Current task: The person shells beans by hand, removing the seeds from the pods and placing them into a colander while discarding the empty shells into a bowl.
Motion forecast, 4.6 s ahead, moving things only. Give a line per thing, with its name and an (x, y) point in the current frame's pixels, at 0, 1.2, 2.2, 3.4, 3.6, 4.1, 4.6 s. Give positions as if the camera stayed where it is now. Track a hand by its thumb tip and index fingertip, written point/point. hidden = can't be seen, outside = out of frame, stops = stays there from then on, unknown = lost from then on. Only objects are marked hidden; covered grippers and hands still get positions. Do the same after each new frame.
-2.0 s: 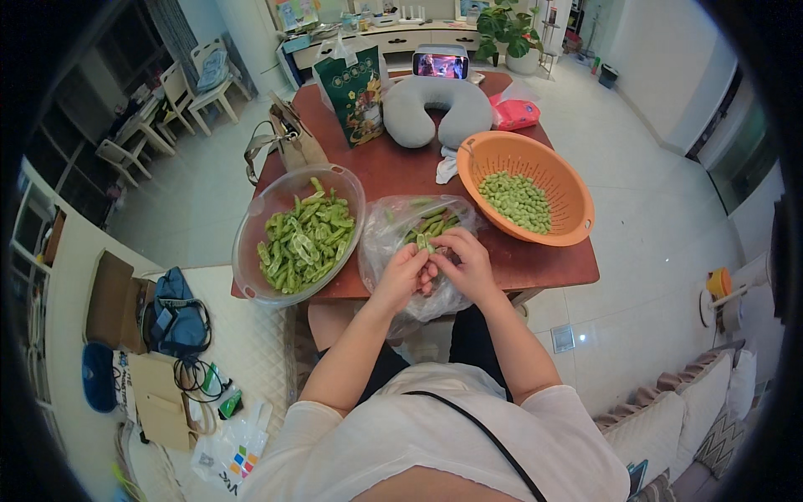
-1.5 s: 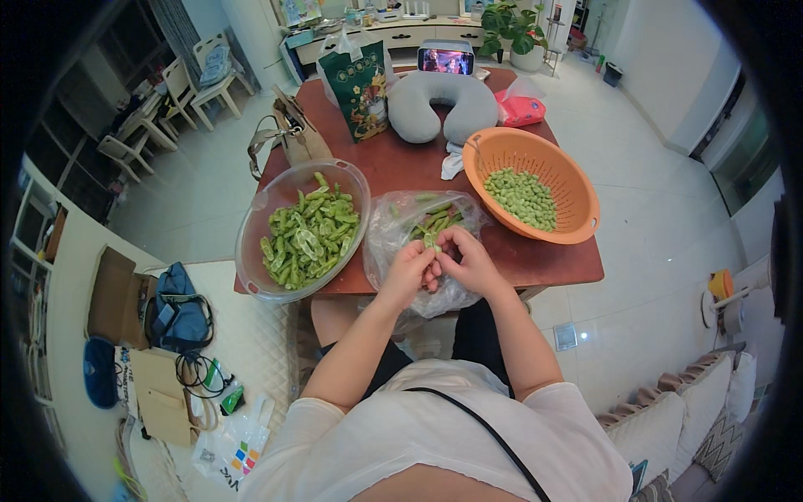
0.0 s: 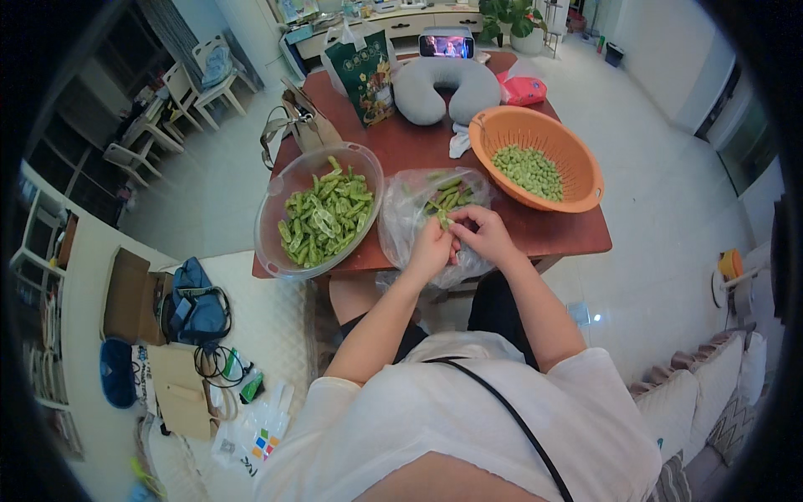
left hand: (454, 225)/(456, 225) (450, 224)/(456, 228) (450, 229)/(457, 229) (452, 229)/(456, 231) (456, 231)/(460, 234) (320, 200)/(306, 185) (435, 222)/(425, 194)
right hand: (453, 228)/(453, 218) (460, 225)/(456, 217) (471, 217)/(465, 215) (461, 211)/(456, 202) (459, 210)/(455, 202) (460, 211)/(456, 200) (451, 186)/(444, 171)

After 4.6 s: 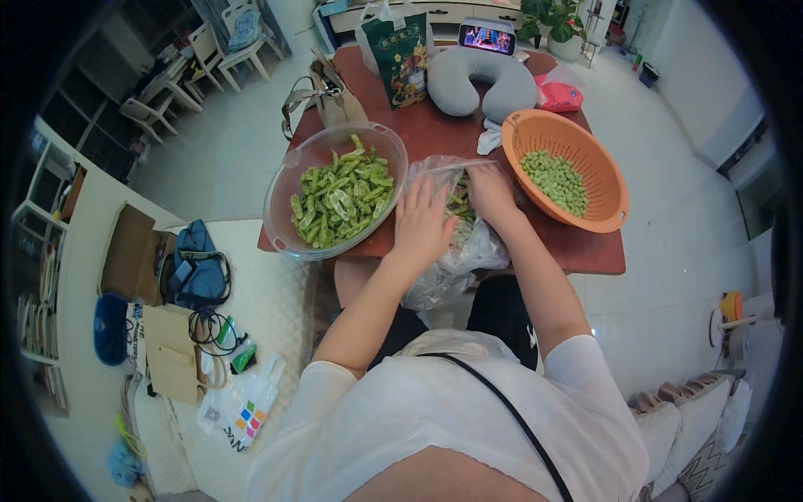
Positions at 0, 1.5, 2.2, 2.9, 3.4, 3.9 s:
left hand: (452, 218)/(447, 188) (457, 207)/(455, 193) (476, 255)/(469, 258) (477, 225)/(476, 233) (475, 226)/(470, 223) (478, 226)/(471, 226)
right hand: (473, 183)/(468, 167) (479, 215)/(486, 208) (481, 248)/(494, 242) (492, 215)/(493, 208) (485, 217)/(481, 207) (483, 220)/(484, 212)

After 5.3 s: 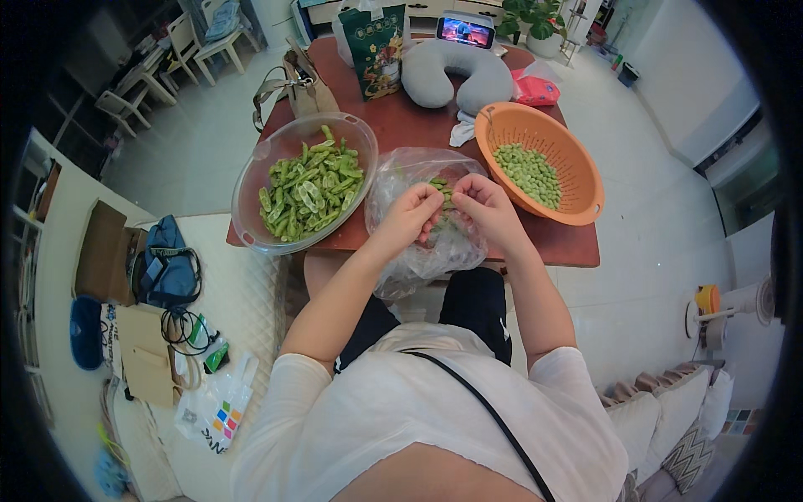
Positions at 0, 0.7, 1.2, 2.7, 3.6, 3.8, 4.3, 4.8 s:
green bean pod: (447, 201) (436, 197) (433, 206) (436, 209) (433, 210) (433, 211) (432, 212) (439, 207)
left hand: (439, 193)/(444, 207) (434, 190)/(438, 201) (425, 184)/(434, 194) (439, 213)/(442, 220) (438, 209)/(446, 217) stops
right hand: (452, 197)/(455, 197) (446, 193)/(450, 197) (439, 198)/(443, 201) (446, 210)/(442, 201) (440, 203)/(437, 193) (440, 206)/(437, 192) (446, 201)/(445, 192) (454, 199)/(457, 192)

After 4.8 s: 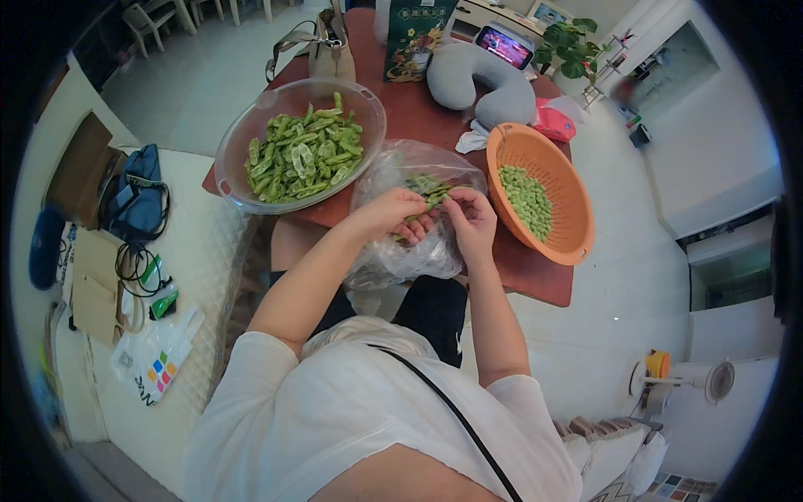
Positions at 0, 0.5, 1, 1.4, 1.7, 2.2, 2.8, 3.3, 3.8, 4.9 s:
right hand: (445, 203)/(449, 197) (549, 204)/(550, 199) (430, 202)/(437, 196) (429, 209)/(431, 199) (427, 211)/(427, 201) (434, 212)/(438, 205) (534, 205)/(538, 198) (427, 210)/(430, 202) (442, 207)/(444, 201) (435, 195)/(440, 193)

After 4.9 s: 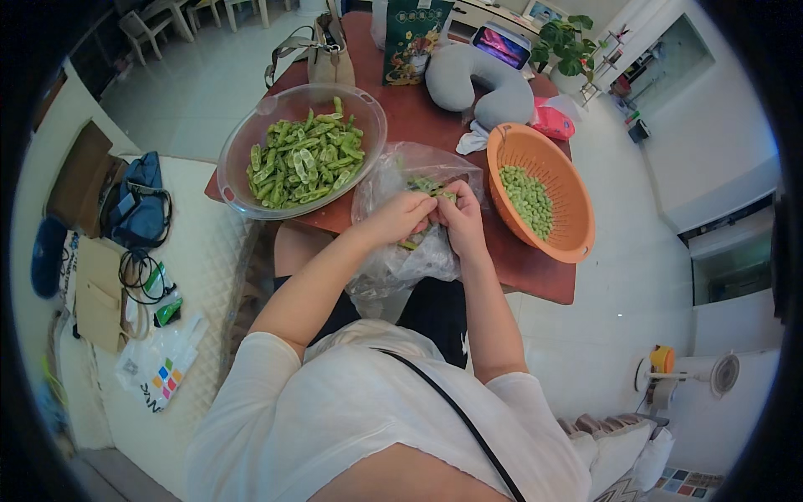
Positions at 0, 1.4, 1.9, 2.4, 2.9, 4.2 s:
green bean pod: (440, 196) (426, 189) (420, 190) (427, 198) (425, 202) (419, 209)
left hand: (434, 199)/(430, 219) (420, 176)/(426, 193) (417, 193)/(423, 201) (422, 199)/(430, 208) (419, 209)/(422, 220) (416, 215)/(414, 224)
right hand: (439, 196)/(444, 195) (427, 189)/(435, 169) (423, 203)/(430, 196) (450, 204)/(457, 193) (558, 207)/(563, 198) (424, 212)/(431, 205)

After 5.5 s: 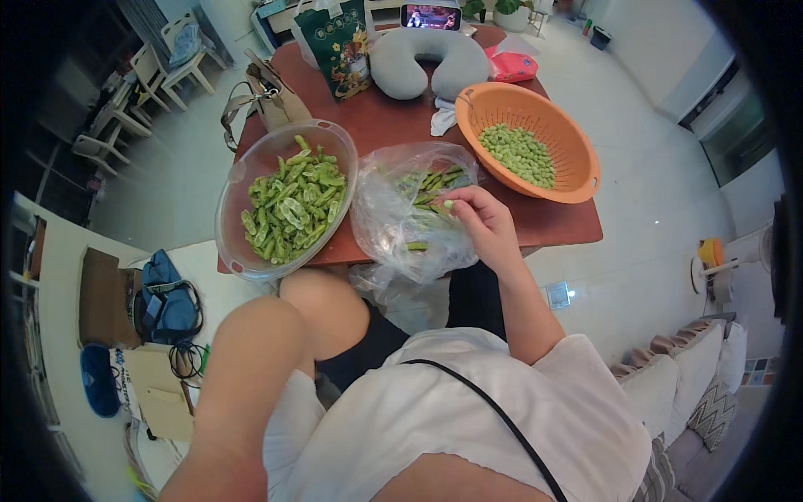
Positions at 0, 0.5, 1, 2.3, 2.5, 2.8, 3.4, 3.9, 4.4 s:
short green bean pod: (417, 246) (417, 246) (417, 246) (417, 246) (417, 246) (415, 247) (430, 221) (432, 208) (399, 195)
right hand: (455, 205)/(446, 201) (526, 167)/(524, 161) (529, 162)/(525, 153) (433, 210)/(429, 198) (425, 249)/(430, 241) (426, 249)/(431, 242) (442, 232)/(446, 223) (442, 221)/(450, 219) (426, 224)/(434, 219)

